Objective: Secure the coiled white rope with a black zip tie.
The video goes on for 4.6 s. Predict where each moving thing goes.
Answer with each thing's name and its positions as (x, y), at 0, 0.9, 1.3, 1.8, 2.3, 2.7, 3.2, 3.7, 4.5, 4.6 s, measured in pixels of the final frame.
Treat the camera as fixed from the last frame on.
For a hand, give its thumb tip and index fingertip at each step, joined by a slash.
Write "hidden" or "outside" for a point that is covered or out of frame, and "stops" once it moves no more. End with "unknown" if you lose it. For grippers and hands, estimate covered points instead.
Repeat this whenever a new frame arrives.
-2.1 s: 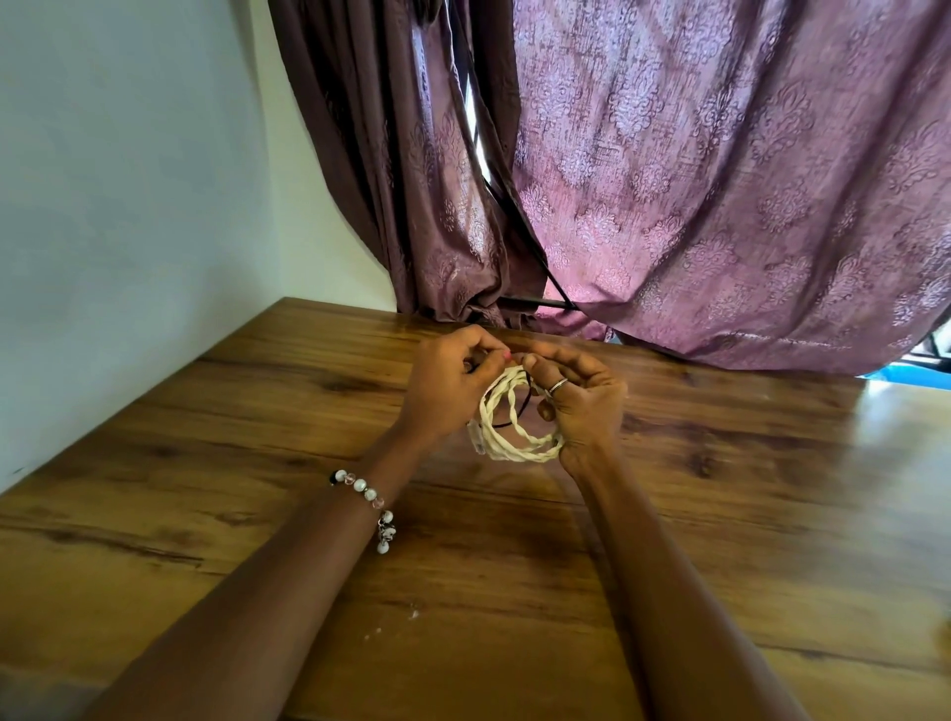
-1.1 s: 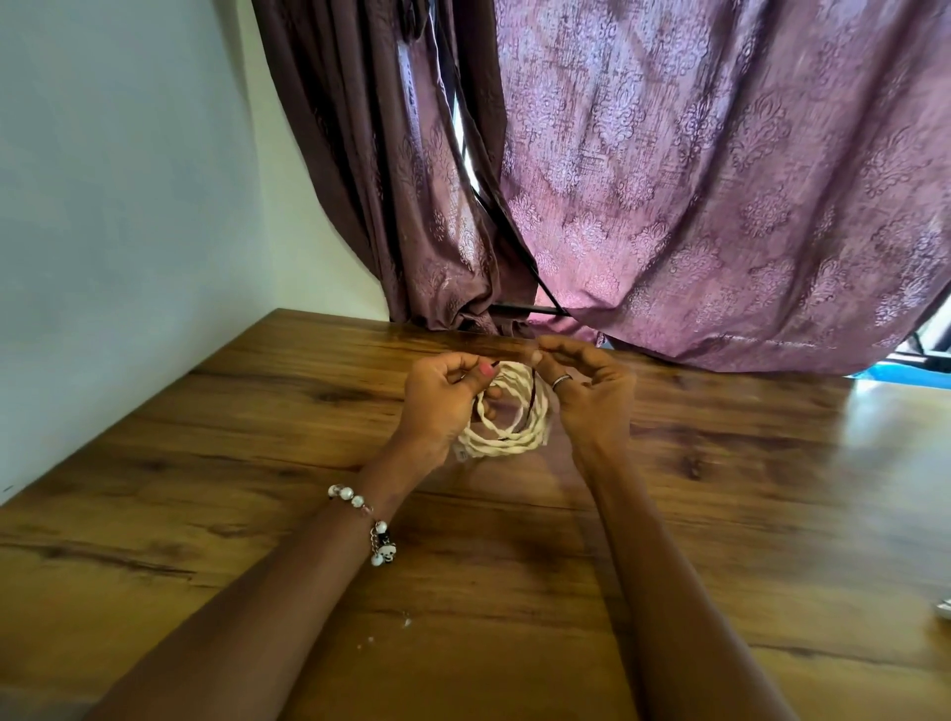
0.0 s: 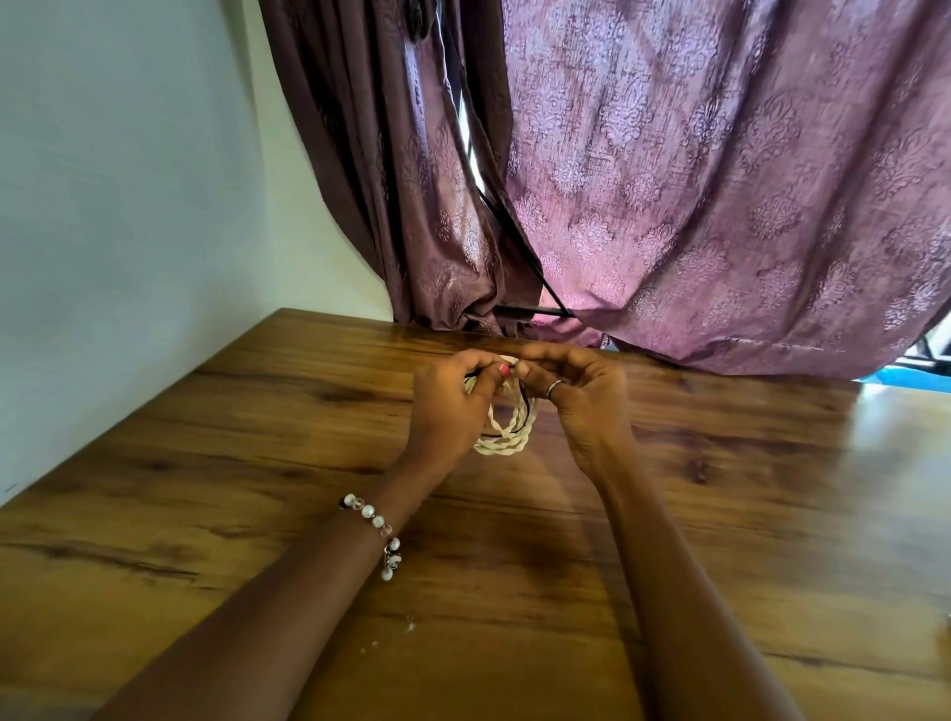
coiled white rope: (502, 409) (498, 404) (500, 404) (498, 400) (498, 398) (496, 397) (499, 403) (509, 431) (520, 439) (520, 437)
black zip tie: (525, 401) (525, 404) (525, 397) (518, 394) (517, 392) (514, 393) (512, 389) (523, 409) (536, 376) (538, 374)
left hand: (499, 360)/(500, 355) (491, 356)/(490, 355) (495, 356)/(495, 354) (498, 353)/(496, 350) (499, 354)/(497, 349) (497, 355)/(494, 349) (498, 360)/(498, 352) (514, 378)/(517, 375) (524, 399)/(523, 396) (522, 398)/(520, 395)
right hand: (518, 371)/(523, 353) (530, 362)/(526, 347) (520, 371)/(524, 342) (522, 364)/(525, 342) (521, 362)/(524, 341) (517, 363)/(522, 343) (514, 367)/(507, 359) (529, 370)/(520, 368) (597, 352)/(592, 341) (597, 348)/(591, 340)

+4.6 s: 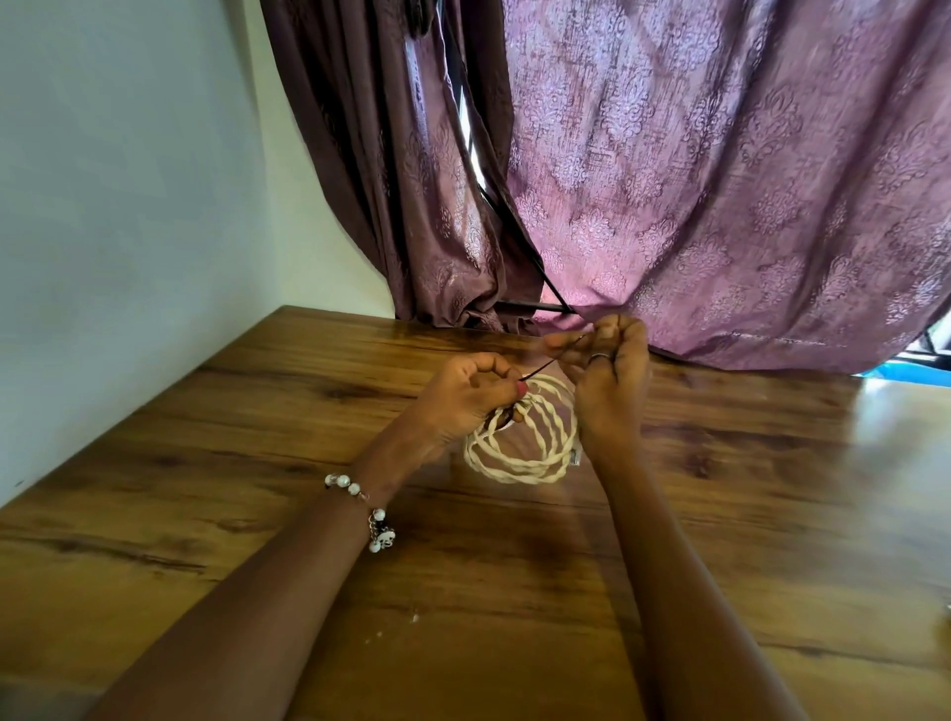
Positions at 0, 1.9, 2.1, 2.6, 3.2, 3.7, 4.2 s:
coiled white rope: (522, 431) (506, 440) (506, 439) (498, 433) (515, 422) (506, 427) (534, 442)
black zip tie: (539, 369) (526, 365) (523, 363) (543, 342) (561, 344) (561, 325) (592, 322)
left hand: (524, 392)/(522, 390) (515, 386)/(516, 388) (514, 384)/(517, 378) (515, 384)/(511, 383) (518, 365)/(518, 387) (514, 369)/(512, 366) (548, 376)/(555, 385)
right hand: (598, 343)/(593, 335) (615, 335)/(588, 327) (531, 358)/(523, 376) (534, 372)/(521, 371) (551, 349)/(543, 363) (536, 351)/(529, 358) (571, 340)/(565, 339)

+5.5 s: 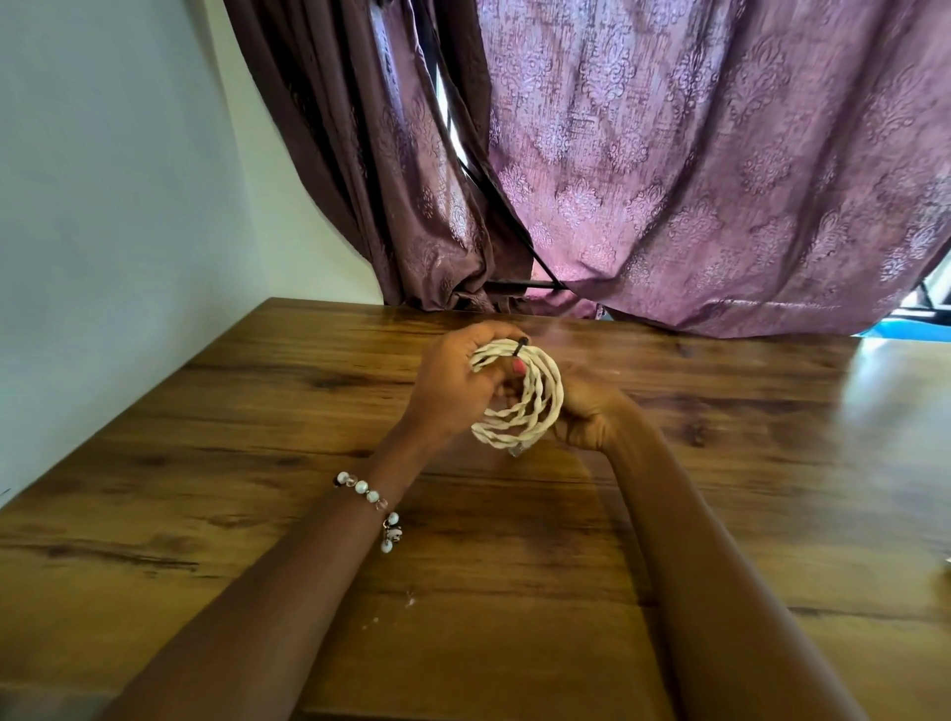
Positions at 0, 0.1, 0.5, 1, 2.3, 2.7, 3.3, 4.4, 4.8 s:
coiled white rope: (516, 394) (506, 392) (475, 394) (487, 409) (497, 394) (464, 395) (481, 406) (508, 403) (507, 407)
black zip tie: (519, 348) (509, 345) (473, 367) (502, 357) (506, 351) (464, 355) (489, 359) (518, 362) (521, 368)
left hand: (522, 362)/(525, 337) (510, 356)/(509, 336) (480, 365)/(474, 362) (495, 378)/(498, 365) (509, 366)/(505, 343) (462, 371)/(460, 366) (489, 380)/(492, 363) (525, 379)/(513, 348) (526, 382)/(515, 351)
right hand: (509, 389)/(501, 397) (515, 366)/(524, 382) (494, 381)/(481, 361) (509, 338)/(505, 345) (528, 344)/(522, 353) (481, 401)/(461, 385) (490, 354)/(490, 354) (514, 369)/(492, 364) (523, 387)/(496, 384)

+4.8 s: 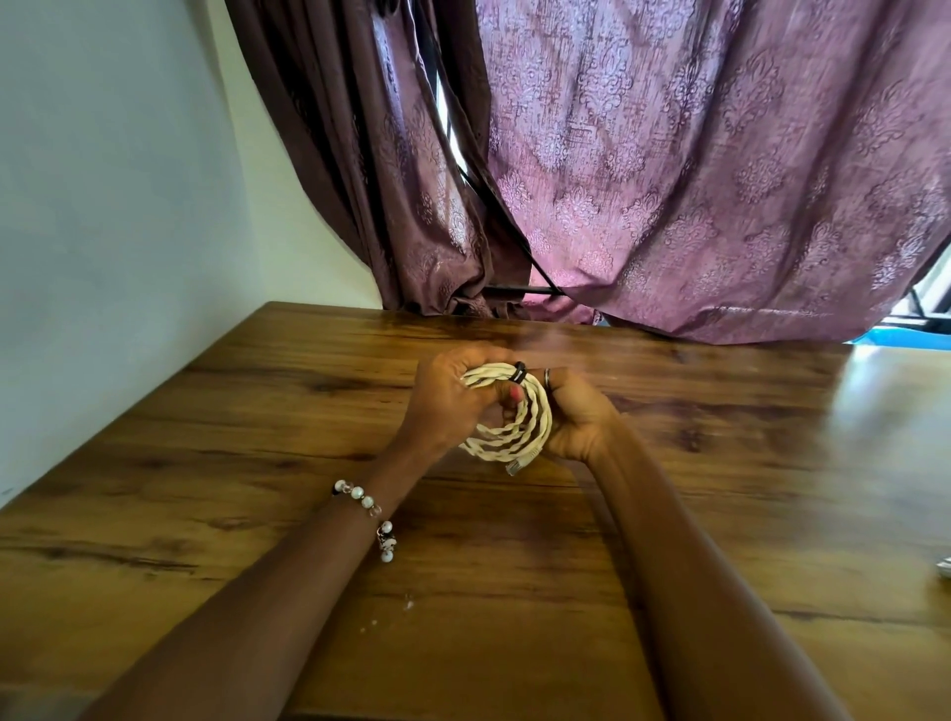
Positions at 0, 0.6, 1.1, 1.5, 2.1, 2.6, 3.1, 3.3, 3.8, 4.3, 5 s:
coiled white rope: (505, 412) (473, 402) (473, 405) (487, 408) (480, 400) stops
black zip tie: (519, 373) (474, 362) (484, 361) (491, 369) (487, 362) stops
left hand: (524, 386)/(513, 356) (480, 368)/(476, 364) (484, 374)/(482, 359) (490, 385)/(486, 365) (485, 373)/(478, 352) (484, 374)/(480, 347) (482, 373)/(474, 347) (487, 375)/(478, 351) (491, 374)/(478, 353) (489, 370)/(477, 350) (489, 371)/(484, 357)
right hand: (521, 392)/(494, 389) (494, 399)/(473, 390) (498, 365)/(486, 355) (502, 358)/(506, 350) (511, 369)/(503, 362) (513, 370)/(505, 376) (502, 367)/(499, 358) (505, 370)/(507, 357) (509, 361)/(508, 343) (504, 372)/(516, 339) (498, 375)/(509, 357)

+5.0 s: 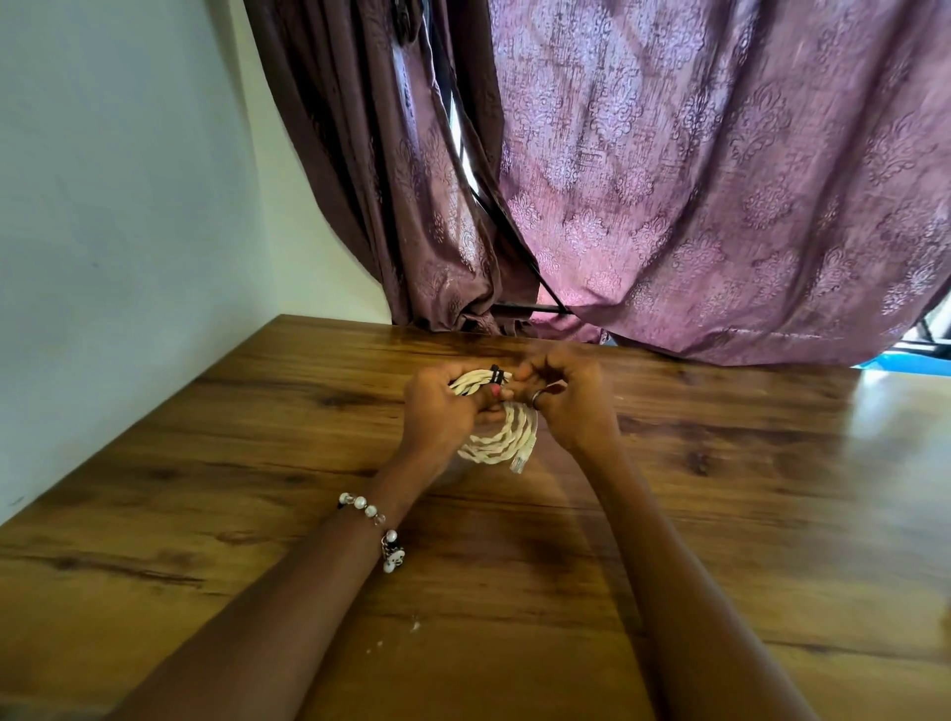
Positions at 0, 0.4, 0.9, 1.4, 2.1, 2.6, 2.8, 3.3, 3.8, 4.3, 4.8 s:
left hand: (498, 390)/(493, 375) (491, 388)/(484, 368) (499, 388)/(495, 357) (509, 394)/(509, 360) (502, 393)/(505, 359) (508, 402)/(515, 370) (505, 403)/(514, 374) (498, 392)/(504, 371) (490, 389)/(495, 373) (499, 393)/(498, 378) (493, 382)/(496, 365)
right hand: (507, 394)/(518, 377) (497, 392)/(495, 377) (511, 393)/(514, 379) (526, 401)/(515, 397) (512, 397)/(512, 395) (531, 383)/(524, 366) (528, 386)/(521, 363) (511, 371)/(513, 371) (505, 399)/(505, 372) (514, 396)/(513, 384) (506, 390)/(496, 365)

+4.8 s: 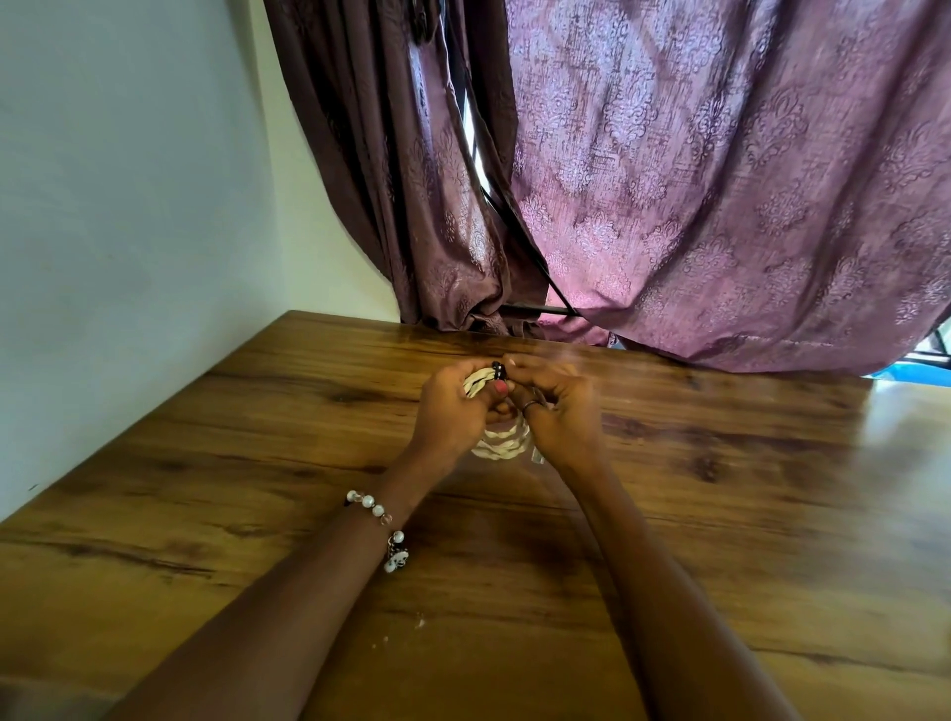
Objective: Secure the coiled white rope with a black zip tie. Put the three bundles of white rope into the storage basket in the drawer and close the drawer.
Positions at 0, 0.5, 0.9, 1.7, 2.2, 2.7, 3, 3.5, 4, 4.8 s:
coiled white rope: (499, 416) (509, 419) (505, 429) (512, 420) (505, 419) (644, 477) (868, 611) (900, 597) outside outside
black zip tie: (499, 372) (508, 376) (502, 386) (502, 383) (503, 380) (635, 438) (848, 552) (875, 547) outside outside
left hand: (502, 383)/(505, 365) (495, 372)/(503, 359) (493, 381)/(491, 385) (477, 366)/(476, 387) (476, 367)/(486, 377) (622, 450)/(613, 434) (832, 564)/(825, 560) (873, 553)/(863, 550) outside outside
right hand: (515, 391)/(505, 366) (534, 394)/(516, 365) (532, 401)/(505, 374) (514, 390)/(515, 364) (527, 406)/(535, 374) (680, 439)/(681, 448) outside outside outside unknown

